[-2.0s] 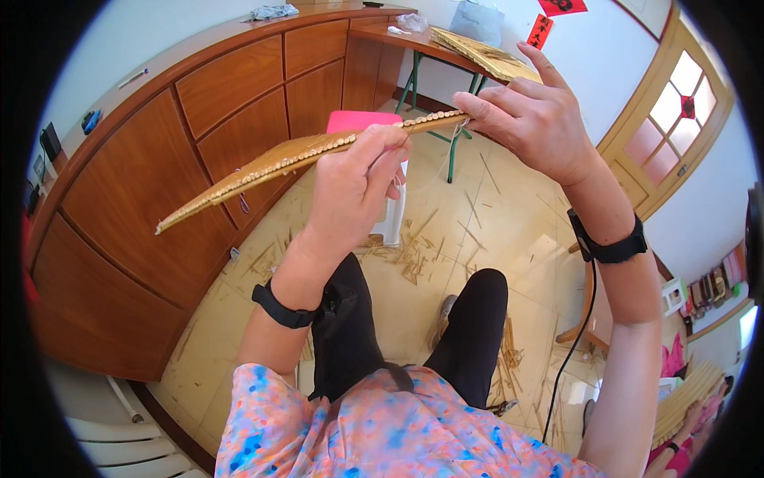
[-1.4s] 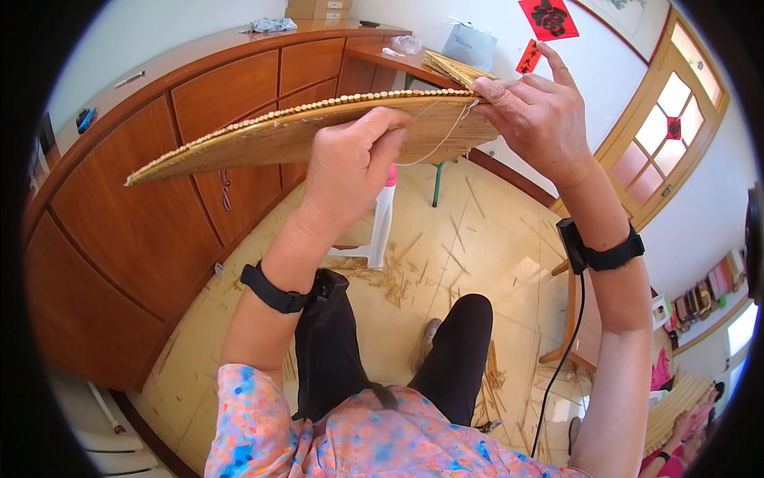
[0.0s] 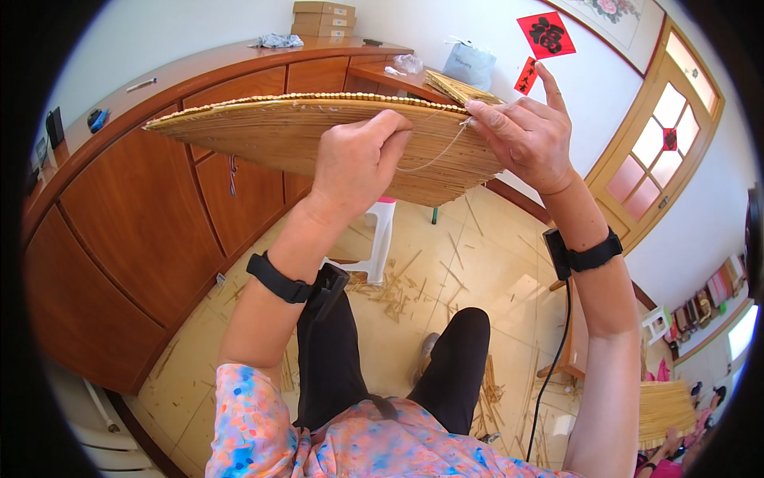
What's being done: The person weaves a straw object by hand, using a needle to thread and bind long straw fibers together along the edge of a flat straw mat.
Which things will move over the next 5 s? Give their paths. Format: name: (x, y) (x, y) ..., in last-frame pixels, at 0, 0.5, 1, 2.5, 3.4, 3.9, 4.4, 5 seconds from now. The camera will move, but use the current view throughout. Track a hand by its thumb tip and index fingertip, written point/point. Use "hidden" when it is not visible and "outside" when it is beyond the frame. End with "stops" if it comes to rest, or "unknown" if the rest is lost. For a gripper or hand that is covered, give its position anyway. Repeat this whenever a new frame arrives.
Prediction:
flat woven straw mat: (313, 141) (312, 142) (319, 165) (334, 140) (338, 146) (338, 247) (344, 269) (339, 282)
needle with white thread: (434, 155) (430, 162) (446, 151) (453, 140) (454, 163) (402, 323) hidden hidden
left hand: (402, 131)/(401, 129) (401, 137)/(400, 135) (430, 166)/(429, 163) (440, 158)/(445, 145) (443, 182)/(448, 168) (393, 341)/(397, 328) (394, 372)/(396, 364) (385, 376)/(389, 369)
right hand: (476, 118)/(469, 106) (484, 114)/(489, 118) (475, 114)/(480, 115) (477, 121)/(481, 106) (474, 142)/(481, 128) (431, 310)/(429, 299) (421, 356)/(416, 344) (441, 365)/(441, 358)

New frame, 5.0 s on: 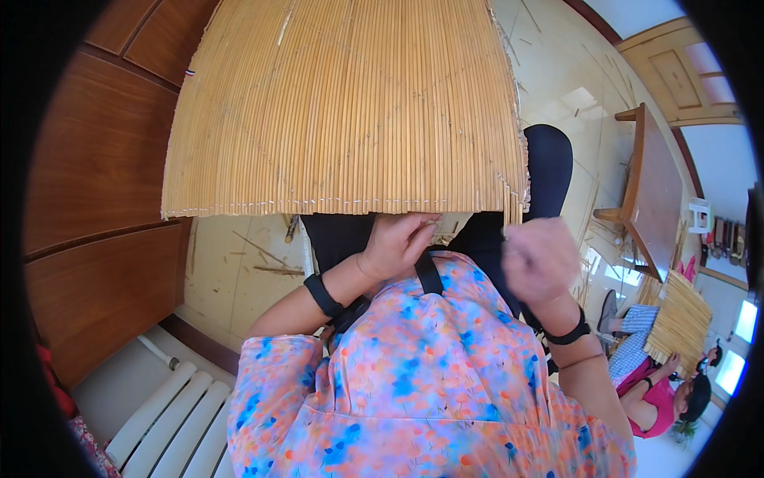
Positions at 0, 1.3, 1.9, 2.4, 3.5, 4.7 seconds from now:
flat woven straw mat: (349, 96) (345, 87) (292, 39) outside hidden hidden
left hand: (430, 227)/(435, 217) (436, 211)/(442, 201) (394, 122)/(415, 111) outside unknown
right hand: (511, 232)/(513, 225) (492, 219)/(489, 207) (551, 106)/(536, 78) unknown

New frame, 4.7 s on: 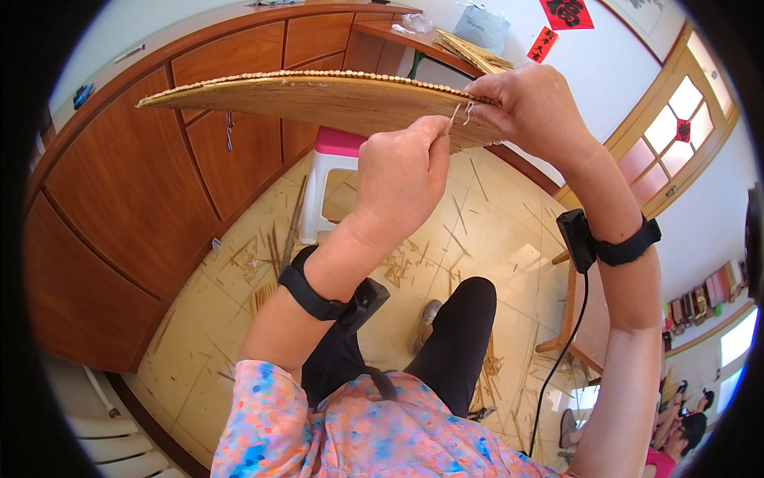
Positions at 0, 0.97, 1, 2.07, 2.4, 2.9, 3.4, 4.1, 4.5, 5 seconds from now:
flat woven straw mat: (328, 102) (347, 228) (346, 228) (349, 246) (350, 245) stops
needle with white thread: (452, 119) hidden hidden (401, 354) (402, 354) (402, 354) hidden hidden hidden hidden
left hand: (441, 138)/(442, 124) (411, 329)/(412, 318) (410, 330)/(412, 320) (404, 339)/(407, 333) (405, 338)/(409, 332) (405, 339)/(409, 328) (404, 335)/(408, 327) (402, 342)/(407, 330) stops
right hand: (475, 109)/(478, 97) (433, 316)/(428, 301) (432, 317)/(427, 303) (429, 333)/(424, 315) (428, 333)/(424, 315) (428, 330)/(423, 314) (429, 328)/(423, 311) (427, 328)/(421, 313) (425, 329)/(420, 315) (420, 330)/(421, 313)

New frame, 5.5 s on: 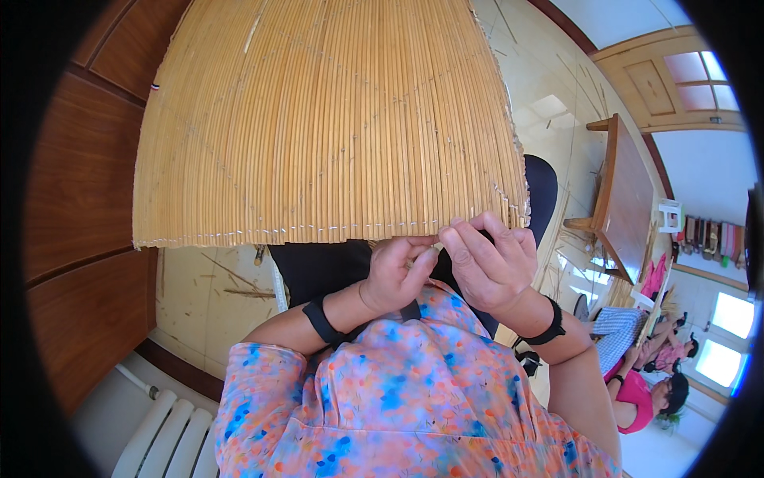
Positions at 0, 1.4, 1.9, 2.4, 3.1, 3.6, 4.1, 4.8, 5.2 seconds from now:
flat woven straw mat: (332, 114) (333, 115) (334, 116) (333, 116) (333, 116) (333, 116) (369, 120) (388, 125) (402, 126)
left hand: (431, 255)/(430, 241) (422, 253)/(425, 248) (421, 254)/(430, 235) (426, 248)/(425, 244) (422, 248)/(431, 240) (428, 234)/(437, 235) (366, 300)/(373, 279) (449, 238)/(448, 232) (456, 232)/(456, 229)
right hand: (457, 247)/(451, 228) (457, 244)/(454, 227) (458, 244)/(453, 225) (456, 245)/(450, 226) (452, 246)/(454, 224) (448, 243)/(452, 227) (470, 257)/(468, 243) (443, 251)/(425, 262) (443, 242)/(430, 263)

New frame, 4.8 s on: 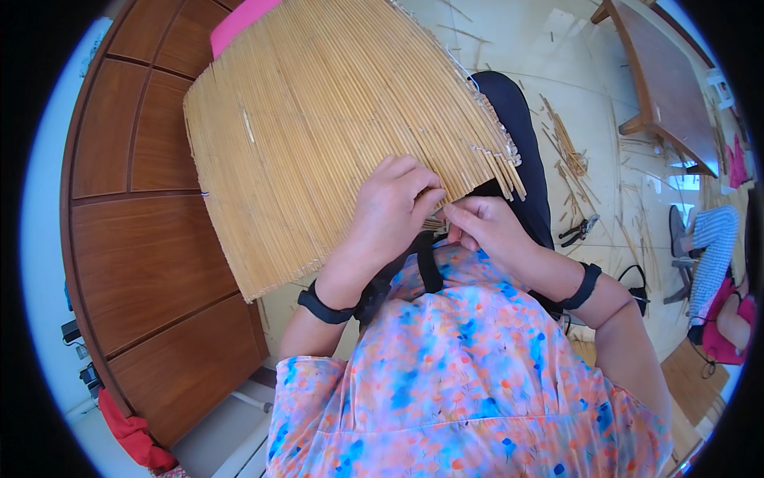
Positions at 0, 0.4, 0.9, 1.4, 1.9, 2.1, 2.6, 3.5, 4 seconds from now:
flat woven straw mat: (334, 129) (340, 124) (340, 126) (340, 128) (336, 123) (345, 116) (344, 131) stops
needle with white thread: hidden hidden hidden hidden (424, 142) (399, 157) (422, 190) (432, 196) (430, 195)
left hand: (436, 194)/(432, 189) (435, 187)/(433, 184) (433, 180)/(429, 181) (425, 161)/(436, 156) (388, 119)/(403, 105) (363, 138)/(365, 125) (392, 188)/(404, 178) (398, 216)/(421, 195) (395, 213)/(414, 194)

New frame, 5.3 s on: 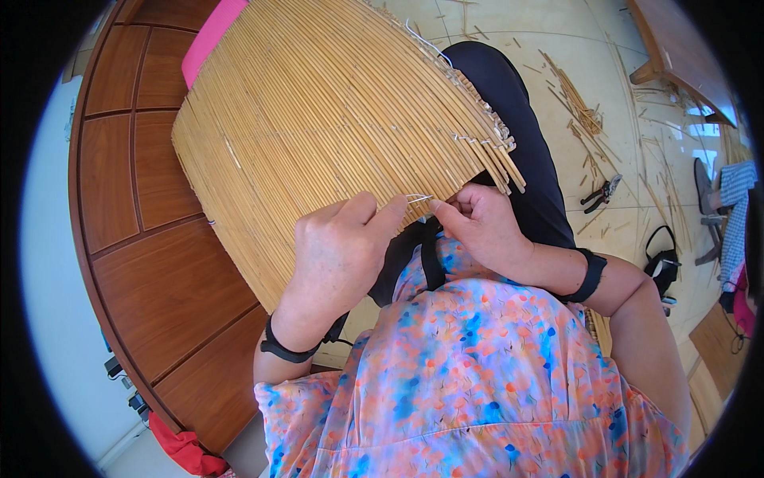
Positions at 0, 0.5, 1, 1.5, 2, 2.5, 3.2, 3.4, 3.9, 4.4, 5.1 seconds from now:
flat woven straw mat: (325, 139) (325, 138) (324, 141) (327, 135) (328, 132) (323, 132) (300, 116) (278, 122) (269, 127) (425, 46) (414, 72)
needle with white thread: (417, 198) (416, 198) (423, 201) hidden hidden hidden hidden hidden hidden hidden outside
left hand: (380, 227)/(397, 202) (380, 227)/(395, 203) (386, 225)/(401, 201) (399, 217)/(400, 217) (413, 212)/(411, 210) (398, 206)/(403, 202) (398, 194)/(395, 192) (405, 193)/(396, 190) (434, 184)/(428, 174) (720, 306)/(720, 280) outside
right hand: (431, 204)/(439, 217) (431, 204)/(439, 218) (430, 205)/(439, 220) (430, 200)/(430, 221) (430, 200)/(426, 219) (493, 217)/(488, 207) (451, 186)/(445, 165) (445, 159)/(435, 146) (453, 131)/(440, 121) (744, 189)/(741, 172) unknown

